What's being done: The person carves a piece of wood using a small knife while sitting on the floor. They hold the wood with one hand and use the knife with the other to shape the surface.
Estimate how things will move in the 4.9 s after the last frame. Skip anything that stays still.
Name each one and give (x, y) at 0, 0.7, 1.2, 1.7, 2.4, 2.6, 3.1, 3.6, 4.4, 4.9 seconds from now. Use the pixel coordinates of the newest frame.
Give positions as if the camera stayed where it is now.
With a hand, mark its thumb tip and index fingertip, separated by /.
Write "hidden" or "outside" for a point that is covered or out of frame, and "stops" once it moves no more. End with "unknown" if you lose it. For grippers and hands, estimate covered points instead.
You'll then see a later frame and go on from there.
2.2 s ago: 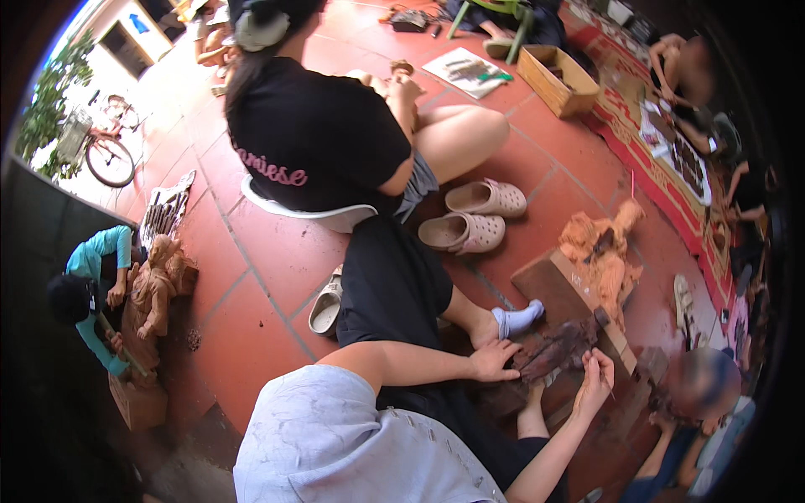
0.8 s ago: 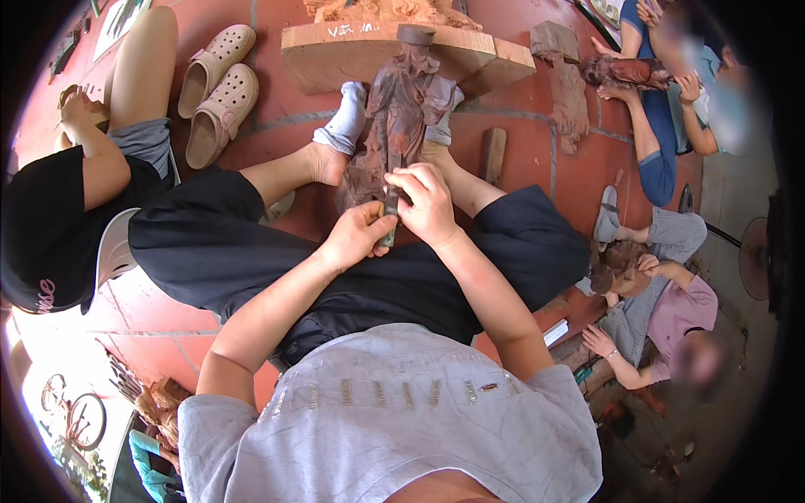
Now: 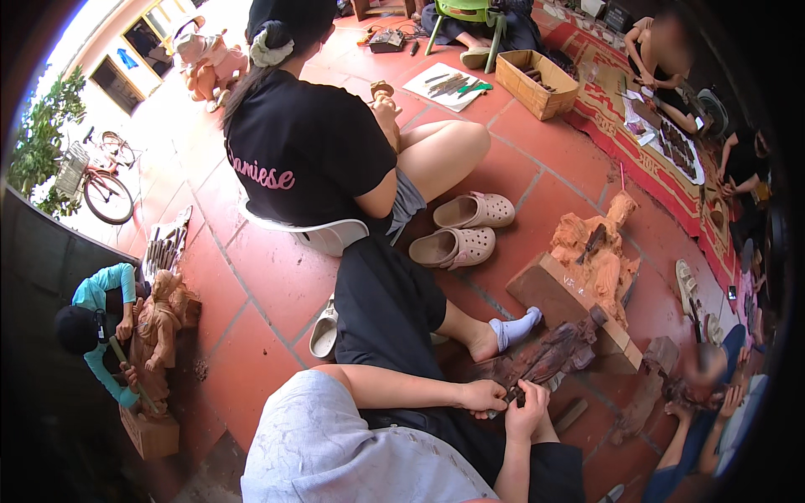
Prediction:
flat metal carving knife: (509, 397) (511, 395) (518, 396) (522, 395) (517, 395) (517, 398) (525, 395) (536, 398) (554, 404) (555, 400)
left hand: (511, 404)/(500, 408) (511, 404)/(499, 408) (517, 403)/(508, 407) (522, 403)/(512, 407) (516, 404)/(506, 407) (516, 408)/(508, 410) (521, 407)/(512, 409) (515, 406)/(504, 410) (492, 397)/(485, 402) (492, 399)/(486, 405)
right hand: (520, 394)/(526, 380) (520, 393)/(525, 382) (526, 391)/(532, 380) (529, 390)/(535, 378) (526, 387)/(534, 378) (526, 390)/(534, 381) (531, 390)/(539, 379) (525, 392)/(531, 376) (539, 386)/(545, 387) (540, 386)/(542, 386)

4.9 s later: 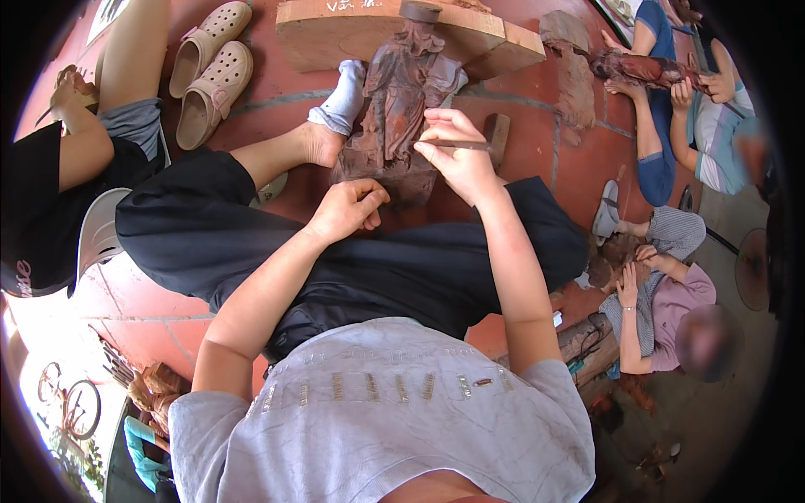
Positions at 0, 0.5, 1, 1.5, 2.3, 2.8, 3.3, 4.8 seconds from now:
flat metal carving knife: (458, 145) (474, 117) (466, 119) (473, 109) (462, 116) (471, 109) (448, 127) (445, 104)
left hand: (381, 195)/(384, 202) (390, 189)/(394, 200) (390, 183)/(394, 192) stops
right hand: (423, 141)/(427, 139) (441, 121)/(439, 118) (436, 123)/(435, 118) (434, 121)/(435, 117) (430, 129)/(432, 120) (438, 121)/(439, 112) (416, 124)/(424, 120) (413, 114)/(419, 109)

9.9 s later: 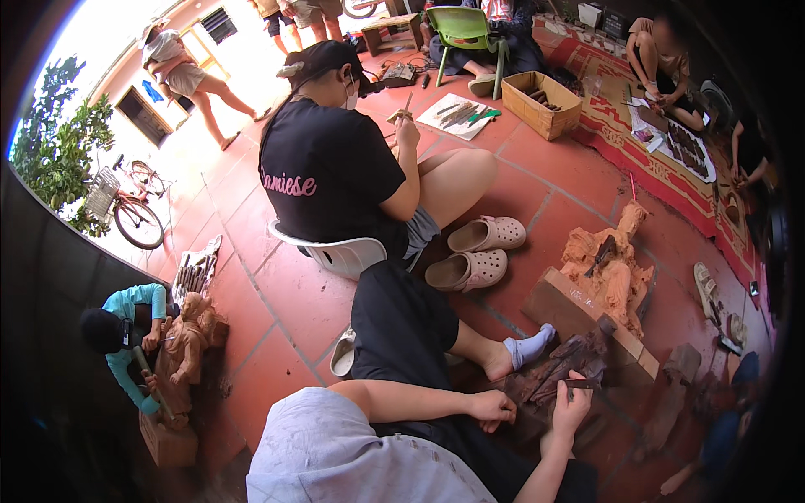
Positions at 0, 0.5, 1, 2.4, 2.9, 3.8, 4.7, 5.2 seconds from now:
flat metal carving knife: (581, 384) (598, 384) (582, 386) (592, 388) (596, 378) (589, 385) (583, 380) (590, 381)

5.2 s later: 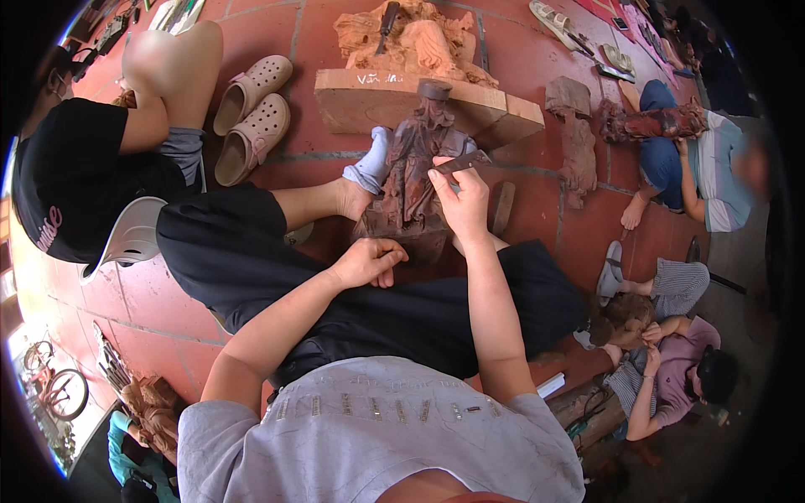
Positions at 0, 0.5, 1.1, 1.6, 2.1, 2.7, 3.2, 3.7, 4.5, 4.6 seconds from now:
flat metal carving knife: (459, 163) (436, 179) (446, 194) (461, 170) (442, 180) (458, 173) (444, 174) (462, 161) (452, 171) (433, 182)
right hand: (429, 176)/(435, 168) (421, 185)/(428, 177) (424, 189)/(429, 185) (426, 178)/(431, 176) (420, 180)/(427, 179) (426, 183)/(431, 179) (423, 183)/(430, 177) (430, 175)/(438, 168) (424, 183)/(432, 177) (419, 190)/(427, 184)

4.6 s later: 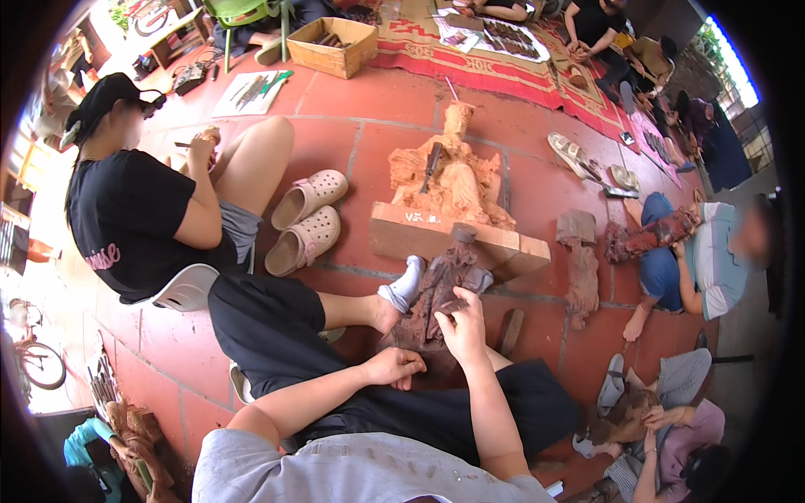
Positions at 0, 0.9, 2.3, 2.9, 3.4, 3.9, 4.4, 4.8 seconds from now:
flat metal carving knife: (454, 306) (479, 284) (481, 278) (469, 278) (466, 290) (474, 262) (469, 285) (472, 281)
right hand: (442, 312)/(449, 307) (450, 297)/(457, 291) (451, 293)/(458, 286) (445, 295)/(456, 296) (446, 293)/(453, 288) (448, 282)/(457, 282) (448, 298)/(456, 290) (454, 295)/(459, 289)

